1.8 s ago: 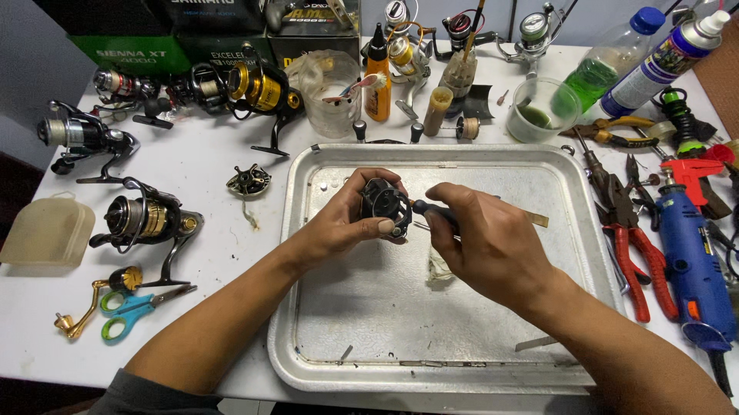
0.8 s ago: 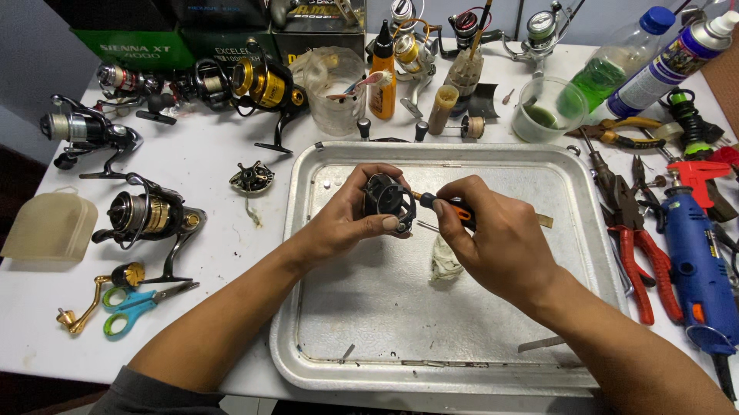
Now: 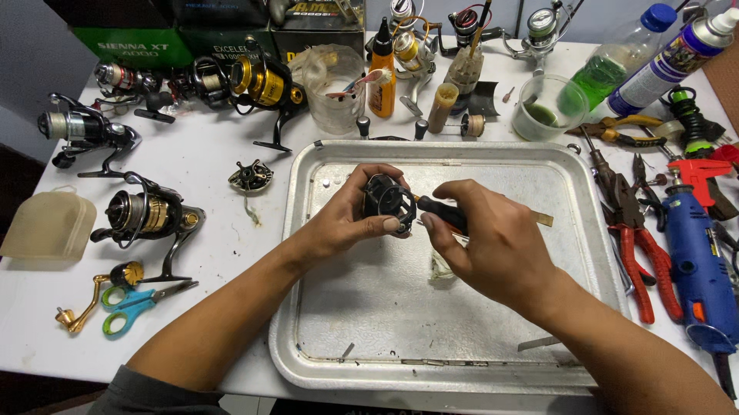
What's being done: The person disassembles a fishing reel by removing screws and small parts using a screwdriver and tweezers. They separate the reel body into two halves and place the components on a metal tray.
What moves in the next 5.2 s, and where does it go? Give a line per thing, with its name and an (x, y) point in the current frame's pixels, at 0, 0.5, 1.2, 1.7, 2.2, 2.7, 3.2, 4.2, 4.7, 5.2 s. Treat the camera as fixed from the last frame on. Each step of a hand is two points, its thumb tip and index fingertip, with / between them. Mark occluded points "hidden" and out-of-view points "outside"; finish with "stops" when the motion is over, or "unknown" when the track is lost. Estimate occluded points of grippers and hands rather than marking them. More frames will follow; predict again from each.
black fishing reel body: (388, 203) (389, 205) (389, 205) (389, 205) (364, 173) (369, 186) (369, 185) (370, 185) (372, 186) (378, 193)
black and orange screwdriver: (442, 211) (444, 211) (442, 213) (443, 210) (423, 238) (414, 271) stops
long screwdriver with clear red handle: (419, 224) (419, 224) (419, 224) (419, 224) (448, 233) (470, 240) (518, 194) (443, 217) stops
left hand: (397, 223)/(402, 174) (396, 224)/(401, 174) (397, 225)/(402, 175) (396, 224)/(403, 175) (369, 184)/(364, 145) (373, 202)/(375, 151) (375, 200)/(373, 156) (387, 201)/(375, 159) (388, 204)/(378, 162) (393, 212)/(385, 170)
right hand: (429, 215)/(437, 195) (443, 209)/(447, 194) (437, 213)/(437, 199) (434, 217)/(439, 190) (434, 236)/(422, 230) (484, 247)/(497, 228) (535, 215)/(534, 197) (456, 238)/(452, 211) (457, 236)/(449, 208) (454, 242)/(446, 218)

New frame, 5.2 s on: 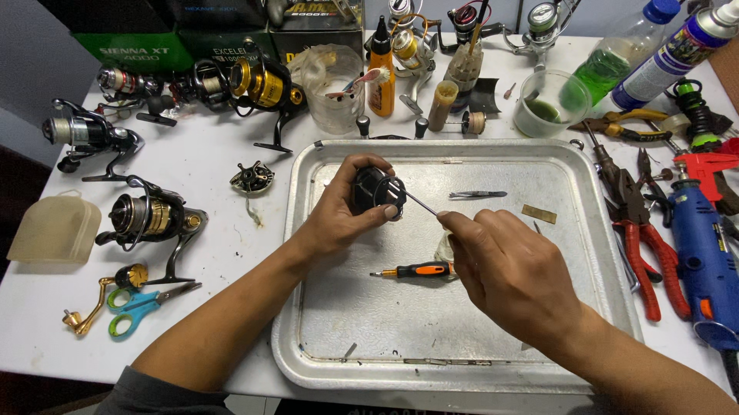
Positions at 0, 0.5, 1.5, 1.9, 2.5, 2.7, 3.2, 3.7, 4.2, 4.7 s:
long screwdriver with clear red handle: (438, 216) (437, 219) (444, 223) (442, 222) (438, 224) (442, 224) (439, 223) (440, 224) (439, 227) (454, 228)
left hand: (393, 211)/(384, 170) (395, 211)/(387, 170) (397, 217)/(391, 174) stops
right hand: (454, 241)/(445, 217) (450, 242)/(441, 222) (452, 252)/(449, 214) (449, 254)/(448, 217) (449, 245)/(439, 226) (455, 243)/(450, 219) (449, 245)/(447, 225) (441, 252)/(447, 224) (450, 253)/(444, 231) (465, 247)/(466, 233)

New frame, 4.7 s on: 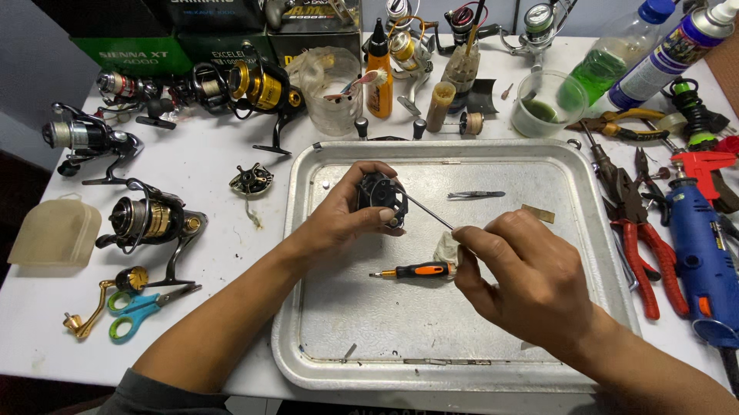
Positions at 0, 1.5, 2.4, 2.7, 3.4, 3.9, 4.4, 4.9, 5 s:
long screwdriver with clear red handle: (451, 228) (447, 227) (438, 232) (446, 232) (441, 232) (437, 231) (438, 231) (447, 229) (464, 221)
left hand: (389, 215)/(392, 176) (400, 222)/(394, 178) (399, 223)/(395, 178) (401, 224)/(395, 179) (400, 223)/(395, 180) (401, 224)/(394, 180) (401, 225)/(396, 180) (394, 218)/(391, 176) (388, 211)/(387, 171)
right hand: (462, 247)/(463, 233) (455, 246)/(447, 223) (447, 255)/(441, 238) (453, 251)/(450, 229) (449, 252)/(447, 229) (441, 257)/(442, 228) (451, 244)/(446, 223) (477, 236)/(450, 231) (486, 235)/(470, 219)

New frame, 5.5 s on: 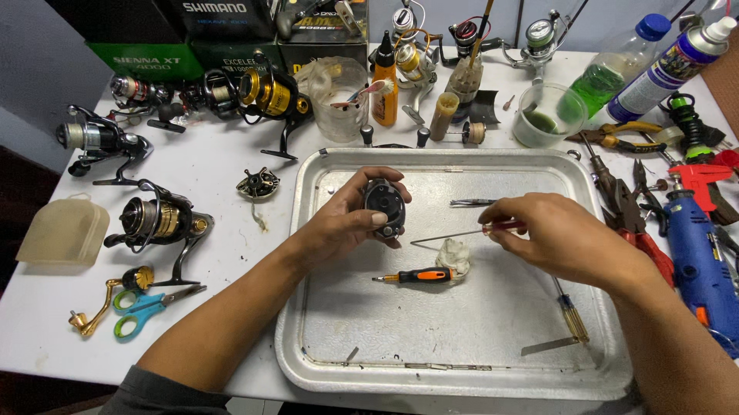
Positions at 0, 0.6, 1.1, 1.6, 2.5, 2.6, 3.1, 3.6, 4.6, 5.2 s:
black fishing reel body: (385, 209) (392, 221) (389, 225) (396, 208) (406, 225) (406, 223) (417, 204) (421, 200) (432, 191) (437, 187)
gold reel side cover: hidden hidden hidden hidden (381, 224) (382, 223) (392, 210) (390, 205) (386, 196) (387, 195)
long screwdriver with clear red handle: (483, 229) (475, 235) (441, 240) stops
left hand: (382, 220)/(398, 179) (390, 220)/(408, 195) (388, 199)/(397, 200) (380, 205)/(401, 199) (414, 257)/(409, 204) (417, 256)/(412, 199) (416, 234)/(400, 187) (409, 231)/(399, 186) (401, 221)/(396, 176) (397, 217)/(392, 170)
right hand: (492, 236)/(483, 227) (467, 234)/(465, 212) (406, 244)/(402, 201) (409, 231)/(419, 209) (419, 237)/(402, 197) (421, 233)/(405, 194) (432, 214)/(422, 184) (435, 209)/(428, 181) (448, 194)/(444, 169) (454, 187)/(448, 164)

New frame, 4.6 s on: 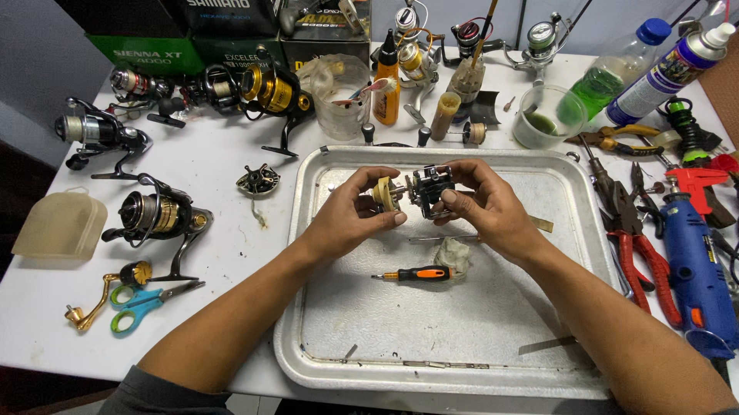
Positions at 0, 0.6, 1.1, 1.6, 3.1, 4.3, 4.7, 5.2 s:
black fishing reel body: (432, 190) (437, 187) (441, 186) (441, 199) (418, 205) stops
gold reel side cover: (386, 195) (387, 193) (385, 200) (384, 216) (380, 217) (383, 226) stops
left hand: (401, 220)/(396, 174) (396, 216)/(392, 169) (388, 222)/(393, 174) (399, 231)/(411, 189) (388, 193)/(400, 182) (389, 191)/(408, 210) (393, 195)/(411, 213) (385, 190)/(410, 211)
right hand: (448, 193)/(444, 169) (454, 186)/(448, 164) (464, 172)/(447, 166) (449, 175)/(430, 197) (437, 206)/(428, 203) (408, 242)/(398, 232) (407, 239)/(400, 238) (452, 181)/(451, 180)

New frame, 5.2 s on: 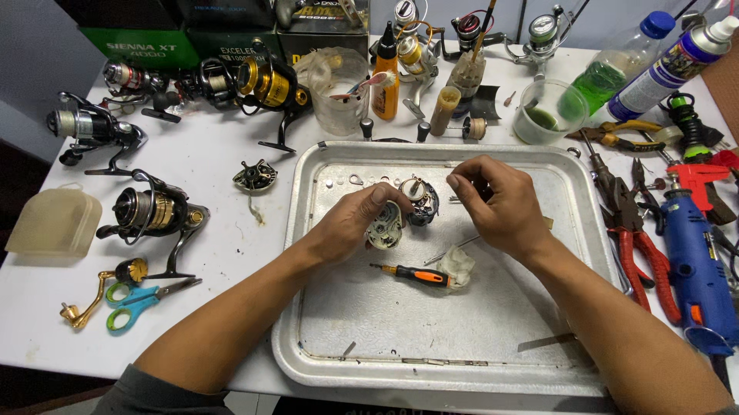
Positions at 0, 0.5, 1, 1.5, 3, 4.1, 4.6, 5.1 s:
black fishing reel body: (419, 199) (419, 199) (420, 203) (415, 202) (402, 221) (401, 228) stops
gold reel side cover: (385, 226) (369, 231) (373, 225) hidden hidden hidden hidden hidden
left hand: (384, 187)/(410, 208) (397, 199)/(380, 215) (405, 217)/(391, 189) (410, 226)/(399, 182) (419, 256)/(414, 189) (424, 253)/(416, 197) stops
right hand: (452, 177)/(451, 177) (450, 185)/(448, 178) (446, 187)/(441, 187) (438, 197)/(438, 195) (437, 211)/(430, 208) (426, 222)/(420, 220) (427, 221)/(422, 222) (428, 223)/(425, 226)

